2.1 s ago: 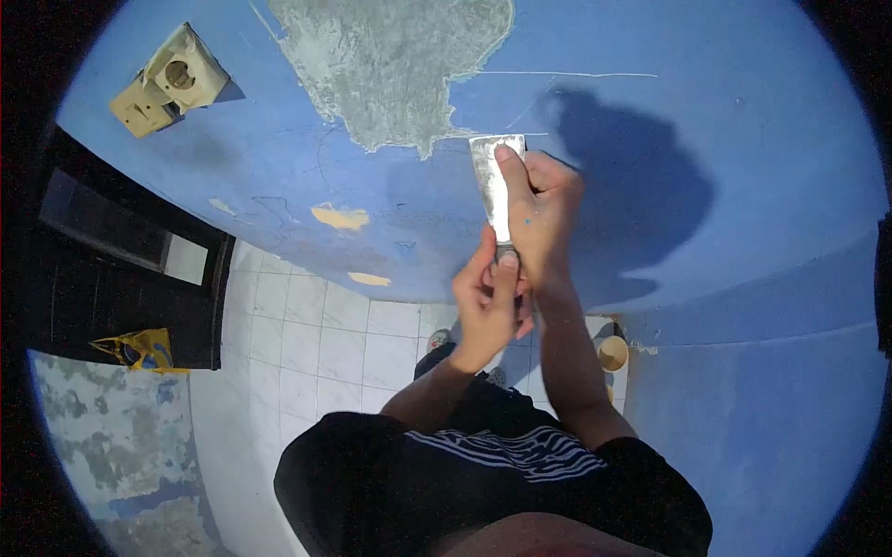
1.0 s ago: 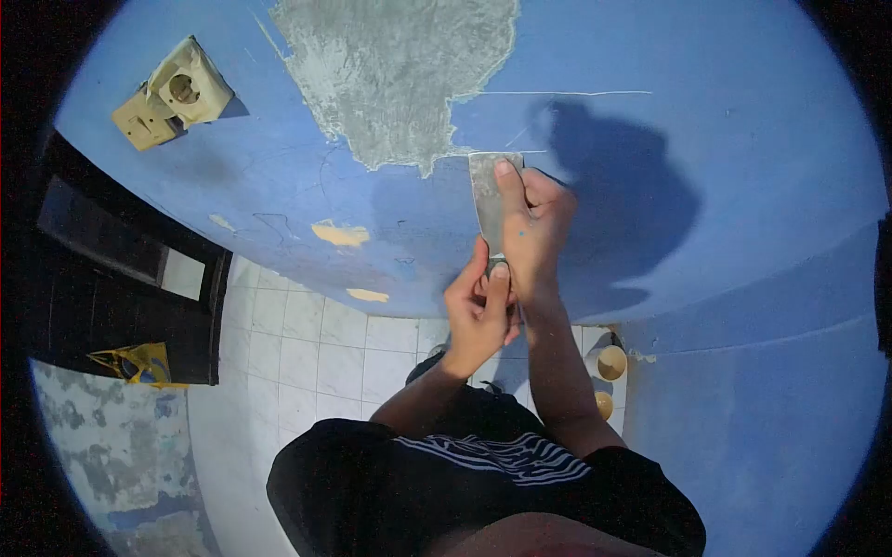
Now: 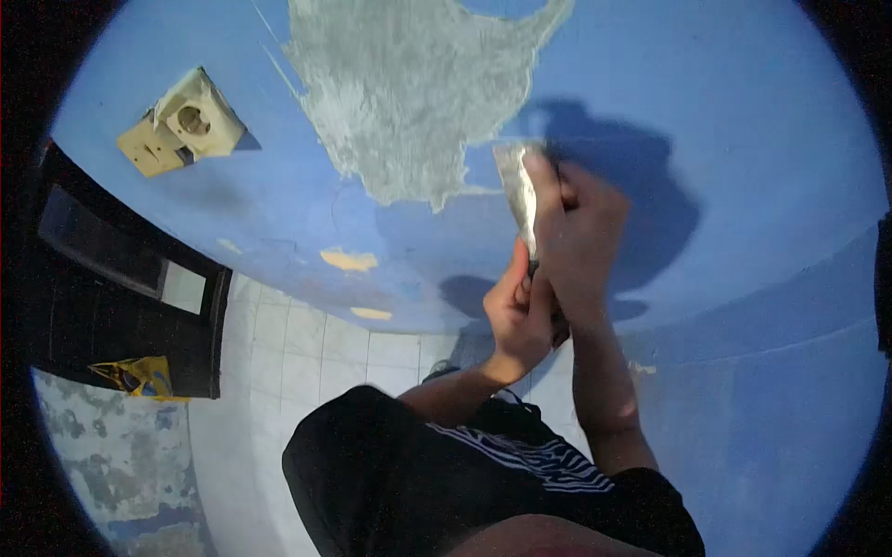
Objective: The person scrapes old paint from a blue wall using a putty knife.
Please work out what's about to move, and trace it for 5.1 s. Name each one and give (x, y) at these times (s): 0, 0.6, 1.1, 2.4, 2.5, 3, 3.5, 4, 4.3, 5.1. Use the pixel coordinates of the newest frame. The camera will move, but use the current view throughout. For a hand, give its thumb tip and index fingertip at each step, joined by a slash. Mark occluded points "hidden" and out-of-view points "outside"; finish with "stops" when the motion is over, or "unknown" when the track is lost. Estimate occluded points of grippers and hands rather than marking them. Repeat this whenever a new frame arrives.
metal putty knife with black handle: (531, 242) (520, 280) (503, 278) (517, 277) (525, 277) (519, 276) (516, 275) (542, 278) (512, 279) (490, 285)
left hand: (544, 277)/(527, 231) (523, 302)/(506, 264) (506, 299)/(501, 264) (526, 296)/(525, 263) (537, 294)/(541, 264) (534, 297)/(534, 265) (521, 295)/(530, 273) (553, 291)/(572, 288) (522, 297)/(517, 264) (494, 311)/(490, 268)
right hand: (533, 159)/(549, 199) (519, 214)/(528, 246) (520, 207)/(496, 226) (517, 203)/(507, 232) (520, 203)/(512, 232) (519, 202)/(508, 231) (511, 202)/(506, 229) (518, 211)/(521, 214) (517, 200)/(504, 232) (514, 207)/(488, 230)

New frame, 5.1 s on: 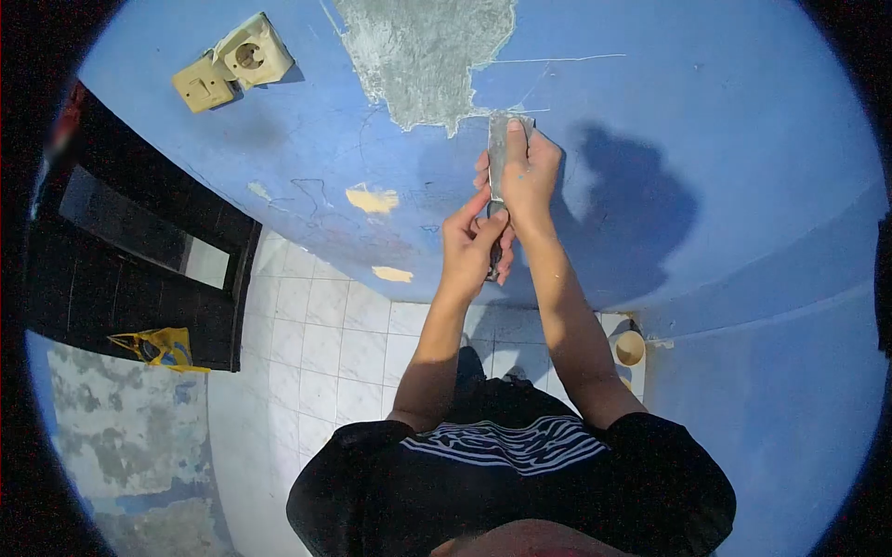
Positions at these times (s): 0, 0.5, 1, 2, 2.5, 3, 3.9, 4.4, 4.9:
metal putty knife with black handle: (498, 192) (471, 187) (478, 190) (493, 191) (489, 192) (492, 187) (497, 191) (490, 185) (482, 195)
left hand: (502, 214)/(499, 182) (465, 215)/(462, 185) (476, 218)/(470, 194) (492, 218)/(486, 197) (489, 212)/(484, 192) (492, 214)/(487, 194) (495, 215)/(494, 199) (489, 207)/(487, 189) (483, 215)/(481, 200)
right hand: (515, 121)/(494, 142) (489, 125)/(472, 150) (489, 125)/(475, 148) (495, 128)/(485, 153) (498, 137)/(482, 157) (497, 129)/(487, 163) (498, 128)/(490, 151) (490, 118)/(484, 144) (492, 128)/(483, 156)

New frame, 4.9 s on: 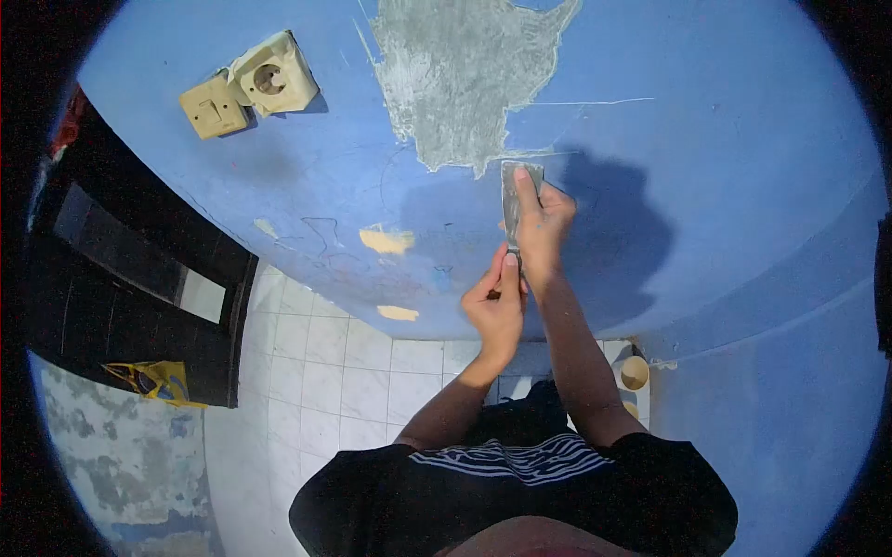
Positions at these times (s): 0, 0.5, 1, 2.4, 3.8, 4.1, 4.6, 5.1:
metal putty knife with black handle: (511, 238) (523, 229) (510, 242) (515, 230) (463, 212) (460, 211) (462, 212) (455, 217)
left hand: (513, 258)/(508, 242) (523, 251)/(523, 233) (512, 270)/(504, 246) (473, 261)/(506, 258) (368, 285)/(416, 263) (377, 270)/(415, 260) (374, 265)/(409, 258) (375, 261)/(407, 262)
right hand: (522, 170)/(512, 198) (525, 159)/(523, 188) (513, 177)/(511, 207) (521, 168)/(517, 199) (491, 157)/(474, 190) (494, 156)/(476, 194) (496, 156)/(477, 192) (494, 158)/(471, 187)

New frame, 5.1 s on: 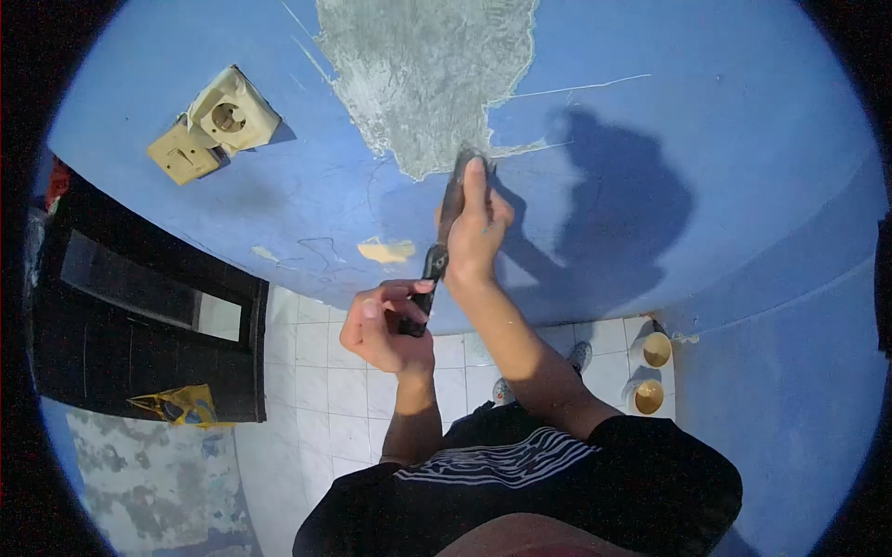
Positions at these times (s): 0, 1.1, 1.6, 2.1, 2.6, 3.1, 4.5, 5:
metal putty knife with black handle: (445, 233) (457, 226) (457, 225) (449, 234) (453, 229) (448, 239) (476, 230) (505, 236)
left hand: (364, 294)/(399, 288) (382, 280)/(414, 285) (379, 285)/(411, 290) (388, 281)/(412, 302) (372, 286)/(405, 305) (397, 292)/(409, 284) (472, 265)/(474, 249) (508, 270)/(531, 279)
right hand: (481, 160)/(460, 194) (494, 157)/(474, 197) (494, 152)/(476, 194) (493, 156)/(478, 205) (499, 158)/(474, 197) (479, 182)/(461, 209) (502, 158)/(492, 202) (503, 156)/(516, 189)

